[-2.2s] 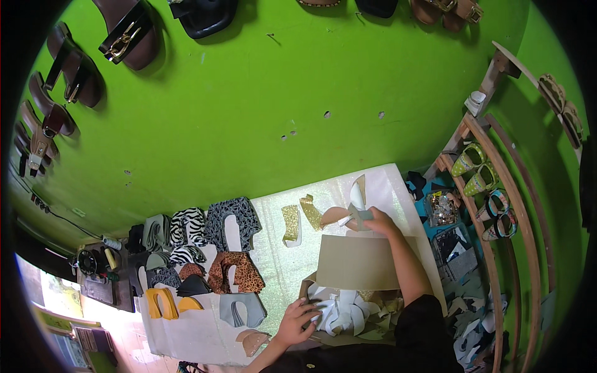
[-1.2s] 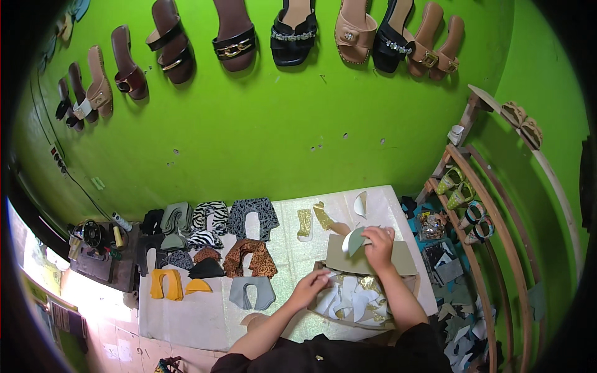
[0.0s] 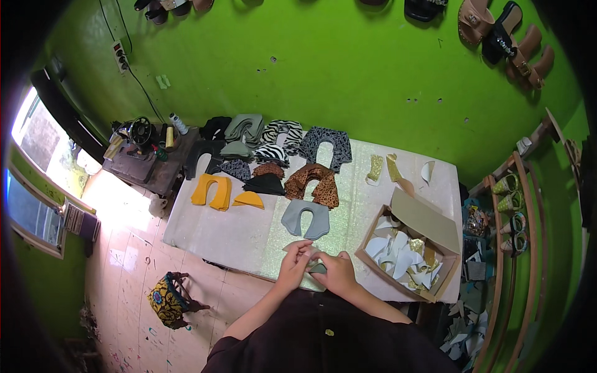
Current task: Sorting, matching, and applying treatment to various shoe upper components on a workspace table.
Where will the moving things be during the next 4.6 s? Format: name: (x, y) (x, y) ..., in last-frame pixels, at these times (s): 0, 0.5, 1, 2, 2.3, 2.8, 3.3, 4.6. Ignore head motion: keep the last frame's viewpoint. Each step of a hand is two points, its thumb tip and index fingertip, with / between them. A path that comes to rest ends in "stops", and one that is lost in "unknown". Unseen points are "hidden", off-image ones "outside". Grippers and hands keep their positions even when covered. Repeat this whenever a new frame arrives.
green half-moon fabric pieces: (318, 269) (332, 262) (320, 251) (318, 251) (320, 251) (321, 254) (318, 258) (315, 249)
stack of tan half-moon pieces: (290, 248) (290, 248) (290, 248) (290, 248) (300, 250) (300, 249) (302, 249) (296, 249)
left hand: (308, 253)/(309, 241) (301, 254)/(305, 233) (299, 253)/(302, 248) (291, 267)/(287, 262) (301, 268)/(297, 248) (294, 257)/(296, 242) (294, 249)/(291, 247) (301, 260)/(299, 230)
right hand: (312, 272)/(314, 260) (321, 257)/(322, 258) (304, 255)/(310, 256) (318, 256)/(323, 254) (319, 255)/(324, 250) (315, 258)/(324, 255) (317, 261)/(314, 252) (304, 251)/(304, 245)

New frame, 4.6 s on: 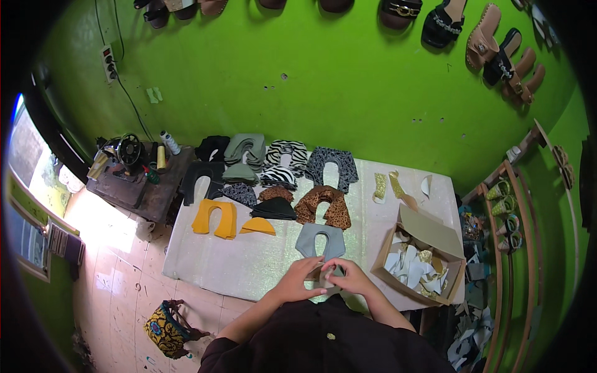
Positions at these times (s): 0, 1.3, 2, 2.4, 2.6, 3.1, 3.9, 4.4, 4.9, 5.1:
green half-moon fabric pieces: (338, 272) (283, 250) (240, 174) (238, 176) (256, 174) (252, 179) (241, 176) stops
left hand: (325, 285)/(320, 256) (272, 252)/(274, 252) (232, 179)/(226, 171) (233, 182)/(221, 170) (231, 176)/(219, 162) (249, 185)/(248, 184) (235, 173)/(232, 170) (231, 171)/(225, 161) (294, 223)/(294, 217) (323, 231)/(324, 226)
right hand: (327, 276)/(325, 270) (299, 246)/(292, 240) (250, 183)/(251, 189) (249, 179)/(254, 190) (261, 163)/(256, 172) (259, 172)/(256, 171) (249, 182)/(254, 186) (268, 205)/(272, 206) (411, 200)/(413, 200) (416, 196)/(425, 197)

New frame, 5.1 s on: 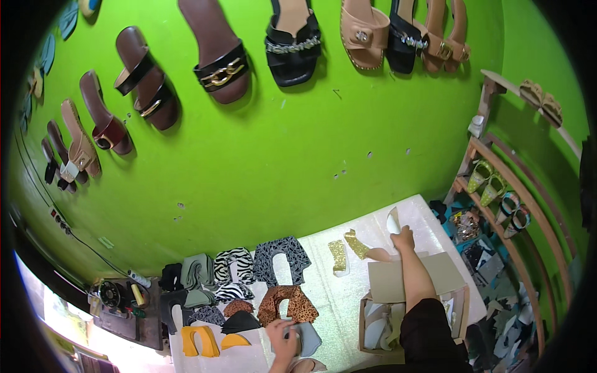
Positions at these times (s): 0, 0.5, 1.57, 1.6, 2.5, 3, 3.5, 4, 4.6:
white-backed half-moon piece: (393, 221) (384, 226) (369, 269) (364, 277) (323, 358) (312, 357) (315, 356) (312, 359) (303, 372)
left hand: (294, 329)/(292, 325) (305, 330)/(304, 327) (299, 336)/(297, 332) (300, 338)/(297, 333) (294, 366)/(296, 372) (295, 366)/outside (299, 364)/(298, 370) (299, 366)/(293, 368) (285, 359)/(299, 369)
right hand: (392, 236)/(404, 229) (392, 231)/(392, 226) (384, 269)/(381, 265) (380, 275)/(377, 271) (324, 362)/(324, 359) (315, 361)/(321, 359) (322, 359)/(329, 357) (320, 361)/(328, 360) (316, 372)/(318, 363)

